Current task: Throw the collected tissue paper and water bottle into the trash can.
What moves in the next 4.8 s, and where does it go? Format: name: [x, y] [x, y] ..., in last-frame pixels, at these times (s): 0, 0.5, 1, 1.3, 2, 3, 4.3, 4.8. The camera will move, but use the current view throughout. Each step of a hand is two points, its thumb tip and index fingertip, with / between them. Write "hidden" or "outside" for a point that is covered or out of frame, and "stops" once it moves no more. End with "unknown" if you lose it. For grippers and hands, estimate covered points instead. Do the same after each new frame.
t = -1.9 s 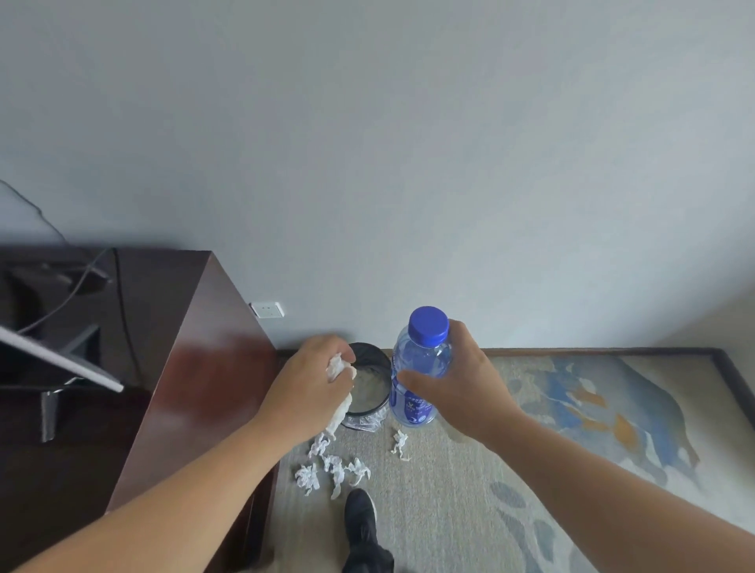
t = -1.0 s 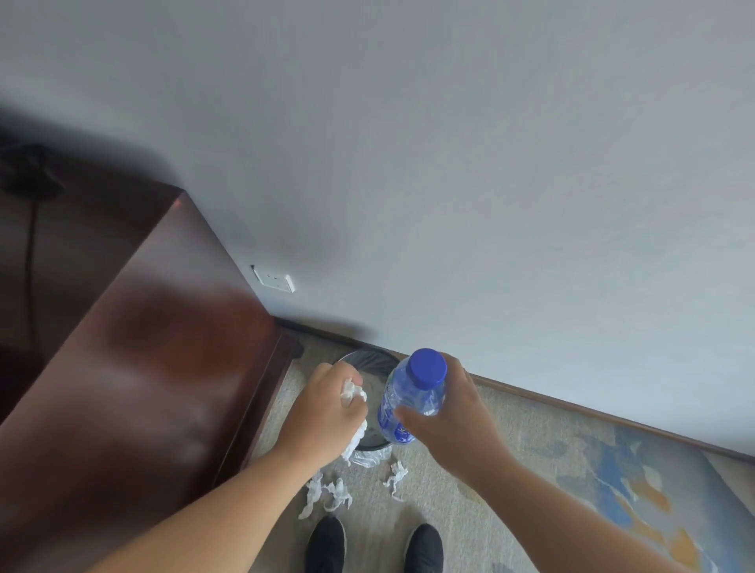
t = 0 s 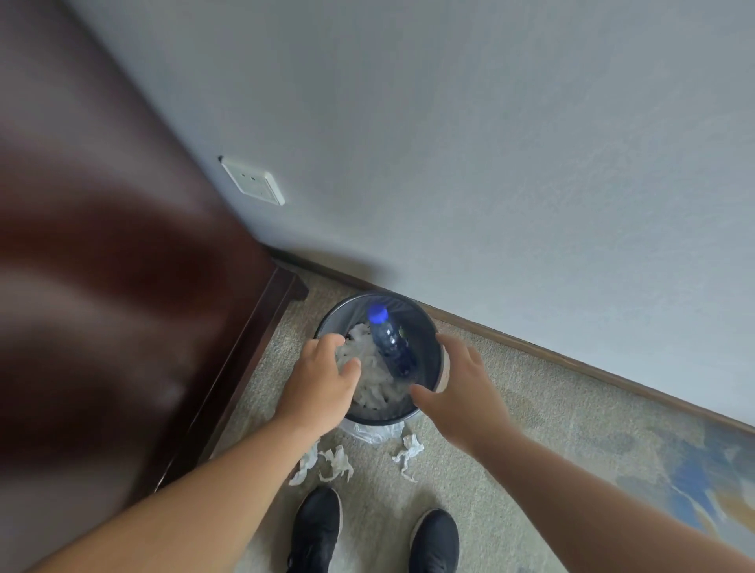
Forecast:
crumpled white tissue: [262, 443] [262, 443] [262, 443] [262, 443] [262, 443] [278, 447] [275, 421] hidden
left hand: [354, 351]/[345, 330] [333, 409]/[321, 375] [260, 536]/[258, 495] [244, 569]/[241, 528] [275, 480]/[267, 458] [265, 451]/[269, 431] [270, 421]/[282, 410] [302, 406]/[297, 397]
right hand: [410, 383]/[436, 328] [417, 453]/[443, 366] outside/[370, 512] outside/[358, 541] [336, 505]/[352, 464] [343, 474]/[354, 443] [336, 471]/[346, 440] [337, 468]/[346, 437]

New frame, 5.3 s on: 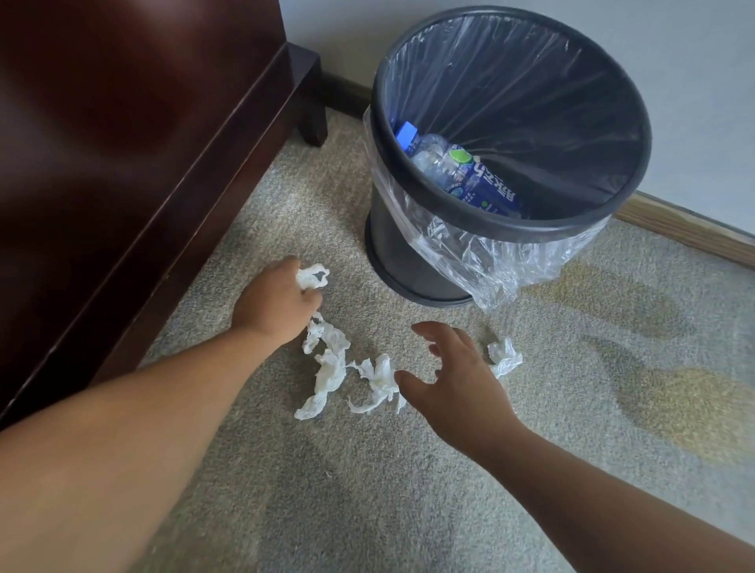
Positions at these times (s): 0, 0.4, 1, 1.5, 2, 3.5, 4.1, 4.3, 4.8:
twisted white tissue: [311, 278] [298, 315] [322, 332] [339, 319] [404, 330] [322, 313] [328, 319] [323, 316] [310, 315]
crumpled white tissue: [504, 358] [504, 358] [504, 358] [504, 358] [485, 375] [456, 379] [447, 398] hidden hidden
left hand: [311, 285]/[297, 267] [291, 315]/[294, 312] [322, 340]/[314, 322] [340, 322]/[333, 314] [410, 332]/[403, 347] [326, 318]/[328, 326] [333, 322]/[334, 334] [327, 320]/[329, 331] [318, 319]/[314, 330]
right hand: [395, 368]/[410, 317] [395, 384]/[408, 331] [409, 383]/[423, 333] [436, 382]/[452, 335] [467, 385]/[481, 340] [458, 376]/[453, 355] [448, 392]/[447, 392] [435, 388]/[433, 395] [387, 370]/[377, 362]

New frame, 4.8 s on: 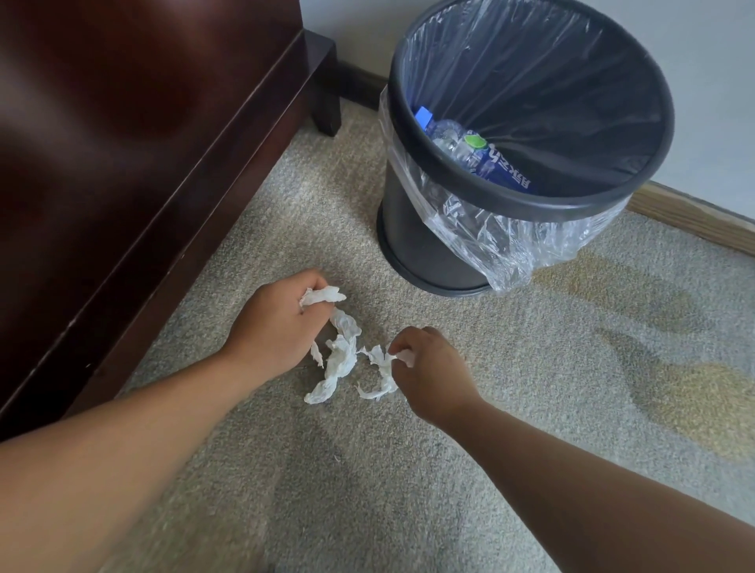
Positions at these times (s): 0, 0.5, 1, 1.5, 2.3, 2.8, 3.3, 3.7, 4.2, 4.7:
twisted white tissue: [322, 297] [309, 300] [302, 295] [289, 297] [296, 295] [335, 270] [374, 110] outside outside hidden
long twisted white tissue: [340, 357] [340, 357] [340, 357] [333, 358] [342, 384] [379, 379] [424, 288] [572, 64] [561, 124] hidden
ragged white tissue: [385, 367] [382, 374] [382, 366] [351, 372] hidden hidden hidden hidden hidden hidden
left hand: [330, 300]/[326, 311] [315, 301]/[314, 314] [308, 298]/[305, 310] [295, 301]/[294, 312] [303, 295]/[299, 311] [351, 270]/[339, 288] [395, 104]/[370, 142] outside outside/[524, 12] outside
right hand: [398, 355]/[388, 347] [391, 381]/[379, 346] [391, 360]/[385, 358] [346, 379]/[339, 334] [368, 370]/[352, 352] [395, 365]/[386, 353] [439, 287]/[447, 254] [616, 61]/[613, 34] [601, 53]/outside outside

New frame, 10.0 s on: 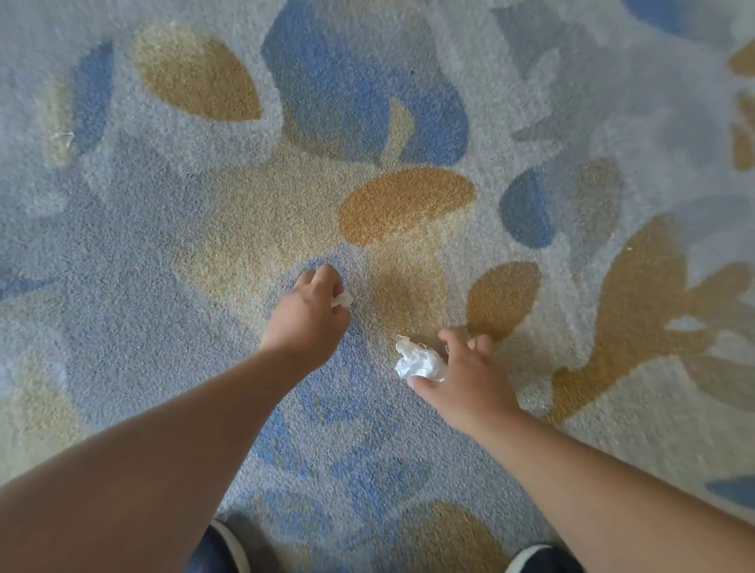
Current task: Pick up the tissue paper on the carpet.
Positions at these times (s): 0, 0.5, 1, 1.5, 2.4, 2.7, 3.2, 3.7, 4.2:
small white tissue ball: [342, 300] [337, 303] [394, 264] hidden hidden hidden hidden hidden hidden
rolled white tissue: [419, 360] [419, 356] [528, 363] hidden hidden hidden hidden hidden hidden
left hand: [338, 299]/[337, 293] [334, 298]/[335, 296] [349, 258]/[389, 277] unknown
right hand: [409, 376]/[438, 334] [446, 358]/[437, 357] [558, 352]/[523, 325] unknown

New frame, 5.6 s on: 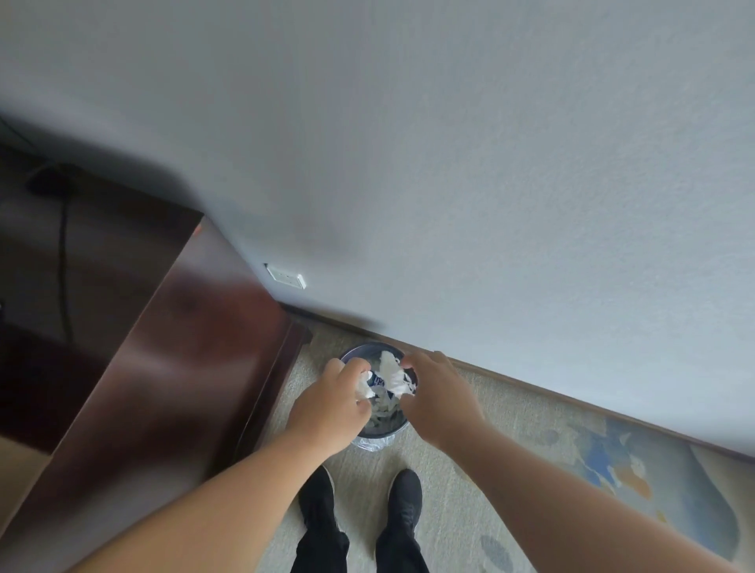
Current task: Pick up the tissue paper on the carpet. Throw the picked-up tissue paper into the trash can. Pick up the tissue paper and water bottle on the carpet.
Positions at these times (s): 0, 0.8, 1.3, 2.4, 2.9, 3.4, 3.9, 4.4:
rolled white tissue: [394, 375] [375, 461] hidden hidden hidden hidden hidden hidden
left hand: [360, 394]/[368, 367] [301, 384]/[283, 333] outside unknown
right hand: [412, 389]/[398, 357] [338, 368]/[327, 321] outside unknown

